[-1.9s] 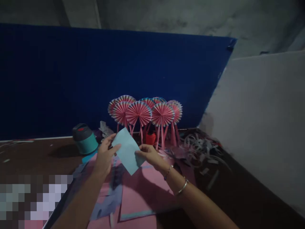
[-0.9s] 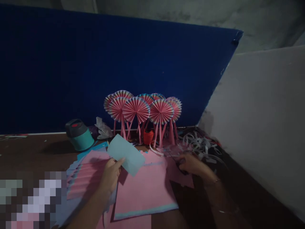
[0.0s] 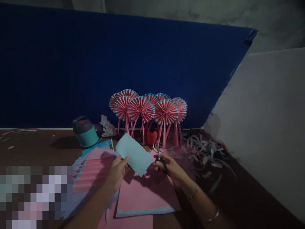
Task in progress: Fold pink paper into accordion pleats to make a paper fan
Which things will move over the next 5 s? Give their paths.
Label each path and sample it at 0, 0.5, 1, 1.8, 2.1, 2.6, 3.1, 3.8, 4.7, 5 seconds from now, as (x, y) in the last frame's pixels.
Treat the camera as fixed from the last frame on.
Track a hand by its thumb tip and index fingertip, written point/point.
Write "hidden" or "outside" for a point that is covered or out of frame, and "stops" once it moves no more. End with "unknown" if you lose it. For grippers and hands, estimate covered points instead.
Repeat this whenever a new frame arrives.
light blue paper sheet: (135, 154) (144, 172) (136, 160) (128, 153) (130, 154) (131, 154) (132, 155) stops
black-handled scissors: (159, 159) (153, 171) (160, 162) (154, 171) stops
right hand: (155, 165)/(155, 159) (151, 180)/(151, 175) (151, 168)/(154, 160) (148, 180)/(149, 174) (148, 182)/(149, 175) (148, 179)/(150, 175) stops

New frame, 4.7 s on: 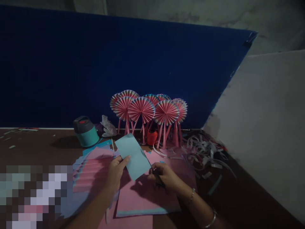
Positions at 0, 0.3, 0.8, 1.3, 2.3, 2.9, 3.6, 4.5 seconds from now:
light blue paper sheet: (133, 156) (133, 157) (134, 158) (136, 161) (139, 163) (142, 166) (144, 168) (127, 153)
left hand: (132, 156)/(132, 154) (133, 157)/(132, 155) (134, 157)/(134, 156) (135, 158)/(135, 158) (138, 161)/(138, 160) (141, 164)/(141, 163) (143, 166)/(143, 165) (128, 153)/(128, 154)
right hand: (146, 179)/(151, 175) (146, 179)/(150, 175) (145, 178)/(151, 175) (147, 179)/(149, 174) (150, 176)/(150, 172) (151, 174)/(150, 171) (149, 171)/(152, 169) (146, 182)/(149, 177)

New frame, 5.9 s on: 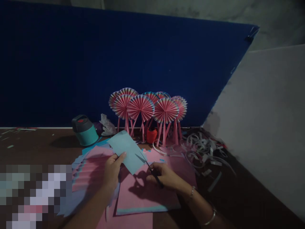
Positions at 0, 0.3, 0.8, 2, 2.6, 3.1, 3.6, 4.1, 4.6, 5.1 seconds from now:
light blue paper sheet: (127, 151) (127, 152) (127, 152) (127, 152) (133, 157) (134, 157) (136, 160) (140, 163) stops
left hand: (128, 152)/(128, 153) (128, 152)/(128, 153) (128, 152)/(128, 153) (128, 152)/(128, 154) (134, 156)/(134, 156) (133, 156)/(134, 155) (137, 159)/(137, 158) (140, 161)/(141, 160) stops
right hand: (145, 180)/(148, 176) (145, 180)/(148, 175) (145, 178)/(149, 176) (146, 179)/(149, 175) (145, 179)/(151, 175) (147, 176)/(151, 173) (151, 176)/(147, 166) unknown

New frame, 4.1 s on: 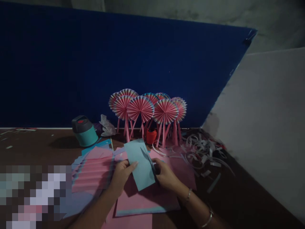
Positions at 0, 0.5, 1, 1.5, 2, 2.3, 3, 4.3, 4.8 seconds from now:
light blue paper sheet: (140, 164) (139, 165) (140, 165) (140, 165) (144, 170) (145, 171) (122, 147) (117, 146) (117, 146)
black-handled scissors: (152, 165) (152, 164) (153, 165) (153, 165) (155, 163) (156, 163) (155, 163) (176, 165) (180, 166)
narrow light blue paper strip: hidden hidden hidden hidden hidden hidden hidden (135, 158) (147, 166)
left hand: (140, 162)/(140, 161) (139, 162)/(140, 163) (140, 163)/(141, 163) (140, 163)/(140, 165) (144, 167)/(144, 168) (145, 168)/(145, 170) (124, 151)/(119, 146) (139, 163)/(140, 161) (148, 170)/(151, 171)

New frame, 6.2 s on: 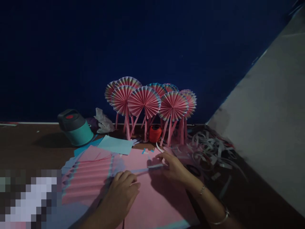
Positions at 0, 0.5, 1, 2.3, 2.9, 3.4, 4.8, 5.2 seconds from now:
narrow light blue paper strip: (152, 167) (157, 166) (165, 153) (137, 170) (138, 172) (138, 172) (142, 171) (143, 171)
left hand: (135, 188)/(140, 190) (137, 189)/(141, 190) (138, 188)/(142, 187) (125, 169)/(127, 174) (123, 171)/(125, 175) (123, 171)/(125, 174) (129, 179)/(140, 172) (138, 185)/(142, 176)
right hand: (162, 169)/(156, 161) (164, 163)/(161, 164) (165, 155)/(165, 154) (152, 167)/(153, 173) (154, 171)/(153, 175) (153, 169)/(154, 174) stops

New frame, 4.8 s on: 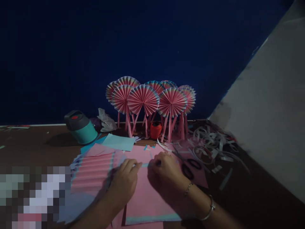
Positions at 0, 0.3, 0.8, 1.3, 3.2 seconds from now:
left hand: (132, 173)/(142, 166) (141, 178)/(145, 170) (138, 181)/(146, 176) stops

